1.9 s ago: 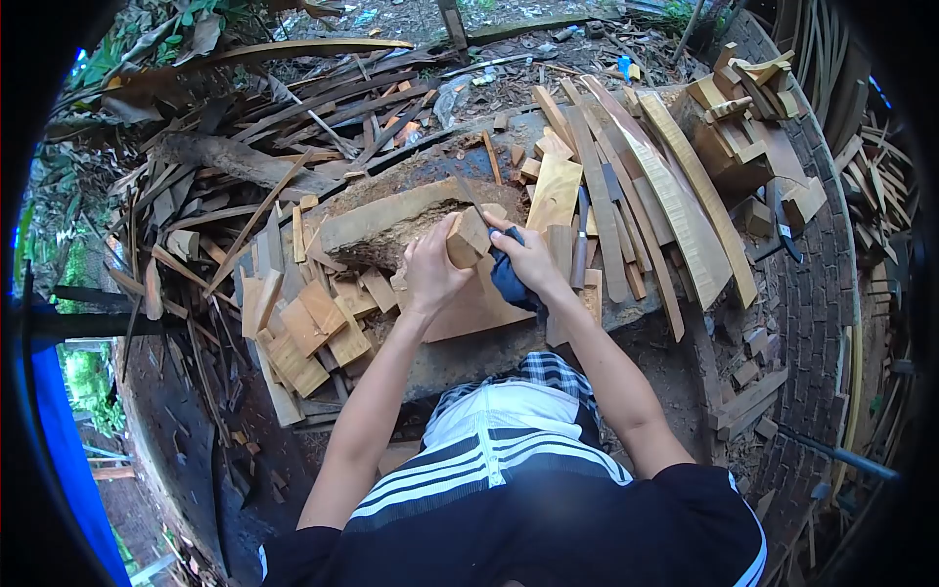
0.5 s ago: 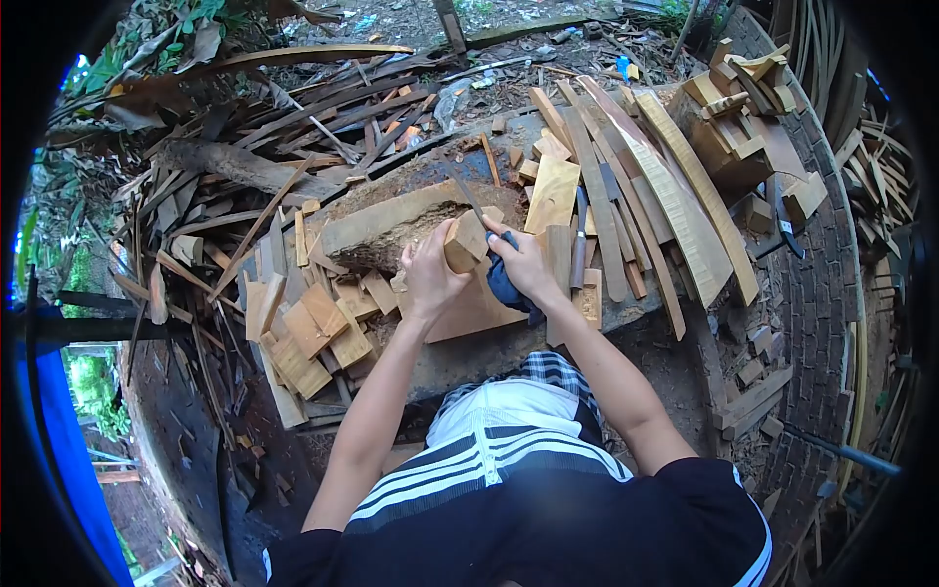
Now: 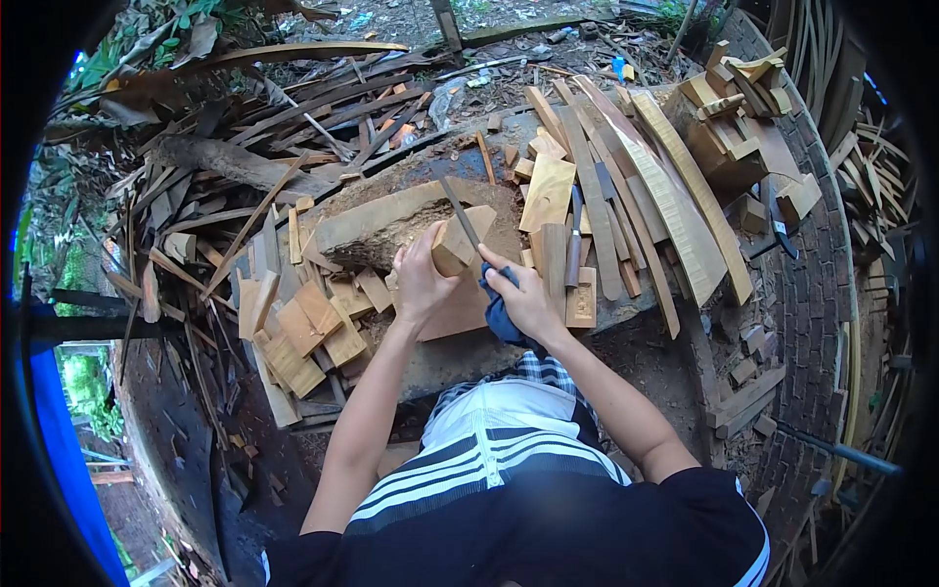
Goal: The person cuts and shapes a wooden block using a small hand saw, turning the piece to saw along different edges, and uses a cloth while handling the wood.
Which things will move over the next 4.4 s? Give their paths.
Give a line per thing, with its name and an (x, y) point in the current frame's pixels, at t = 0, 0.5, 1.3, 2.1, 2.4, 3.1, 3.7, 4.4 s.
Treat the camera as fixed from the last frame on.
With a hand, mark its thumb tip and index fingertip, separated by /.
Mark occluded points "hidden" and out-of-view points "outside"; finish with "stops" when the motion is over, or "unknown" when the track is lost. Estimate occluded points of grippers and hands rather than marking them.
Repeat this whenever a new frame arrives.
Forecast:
thick wooden block: (461, 242) (455, 238) (454, 242) (447, 237) (454, 241) (440, 252) (449, 279) (458, 278)
small hand saw with blue cloth around its handle: (494, 288) (495, 265) (494, 263) (485, 260) (494, 256) (518, 252) (484, 270) (514, 282)
left hand: (463, 270)/(443, 221) (455, 268)/(435, 223) (454, 262)/(432, 219) (451, 262)/(422, 220) (459, 264)/(433, 222) (449, 285)/(413, 245) (442, 324)/(425, 234) (458, 270)/(441, 245)
right hand: (490, 273)/(485, 247) (487, 243)/(483, 221) (488, 236)/(485, 214) (475, 238)/(471, 216) (485, 236)/(481, 215) (514, 224)/(512, 219) (462, 268)/(467, 235) (509, 260)/(507, 254)

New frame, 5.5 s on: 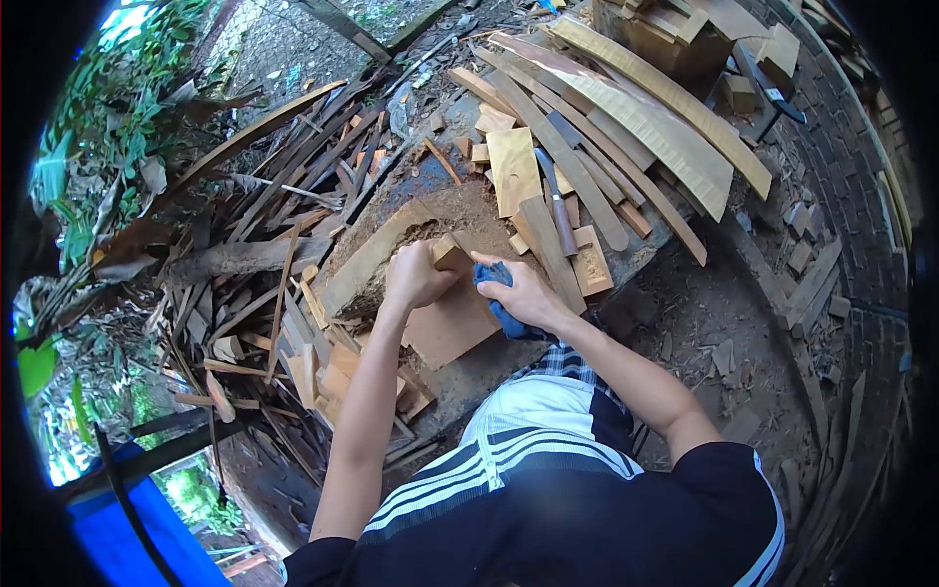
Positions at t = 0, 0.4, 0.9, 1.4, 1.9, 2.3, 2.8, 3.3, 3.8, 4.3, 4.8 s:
right hand: (481, 284)/(478, 255) (492, 282)/(483, 263) (488, 266)/(481, 254) (486, 275)/(480, 255) (494, 277)/(484, 264) (488, 267)/(482, 255) (485, 267)/(479, 255) (491, 280)/(482, 263) (479, 260)/(471, 247) (491, 277)/(483, 264) (489, 267)/(484, 256)

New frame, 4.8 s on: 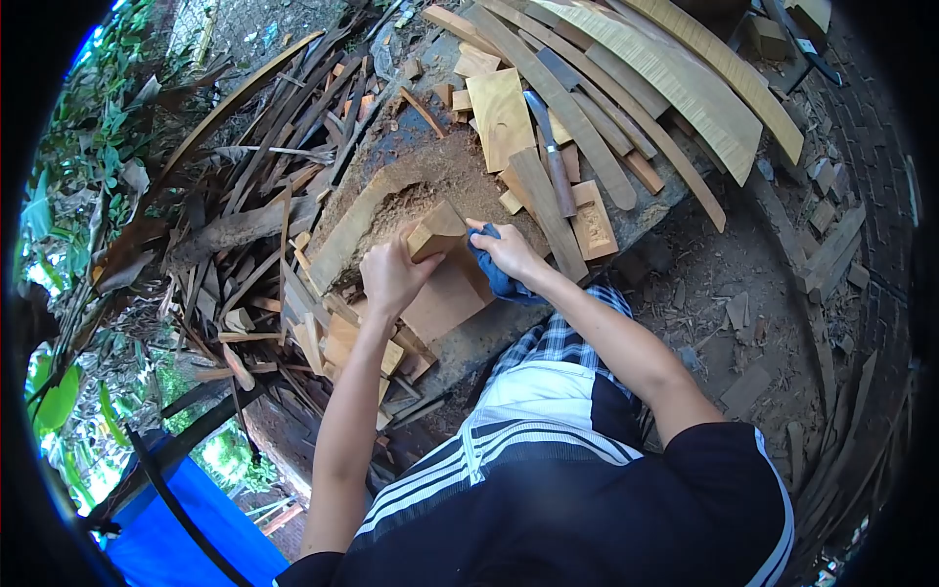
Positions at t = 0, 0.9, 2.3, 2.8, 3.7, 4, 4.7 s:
thick wooden block: (437, 238) (432, 247) (440, 247) (444, 245) (445, 249) (441, 278) (451, 274)
small hand saw with blue cloth around its handle: (484, 245) (482, 273) (491, 284) (494, 264) (496, 248) (533, 253) (573, 252)
left hand: (441, 258)/(419, 221) (445, 262)/(425, 226) (452, 268)/(429, 232) (452, 269)/(433, 236) (456, 269)/(434, 235) (458, 309)/(457, 276) (455, 319)/(436, 288)
right hand: (472, 241)/(469, 225) (471, 264)/(464, 240) (479, 275)/(470, 247) (484, 261)/(477, 244) (480, 238)/(473, 222) (514, 239)/(511, 230) (555, 233)/(553, 229)

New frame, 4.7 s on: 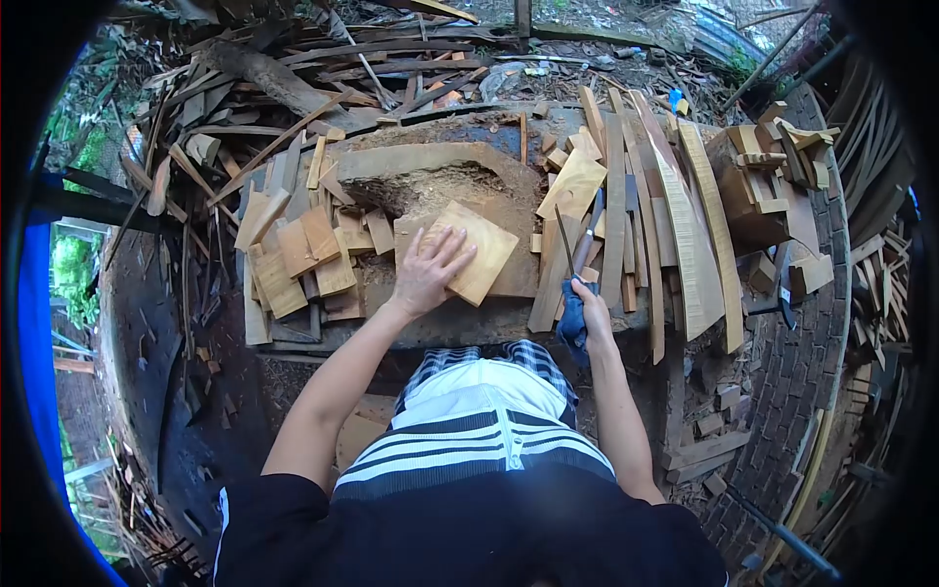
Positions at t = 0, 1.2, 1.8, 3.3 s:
thick wooden block: (469, 252) (464, 210) (453, 211) (541, 147)
small hand saw with blue cloth around its handle: (574, 301) (558, 282) (569, 285) (634, 257)
left hand: (453, 285)/(475, 247) (441, 209)/(420, 184) (411, 202)/(414, 196) (541, 401)/(562, 397)
right hand: (575, 279)/(569, 277) (552, 264)/(552, 252) (566, 271)/(566, 260) (631, 247)/(661, 236)

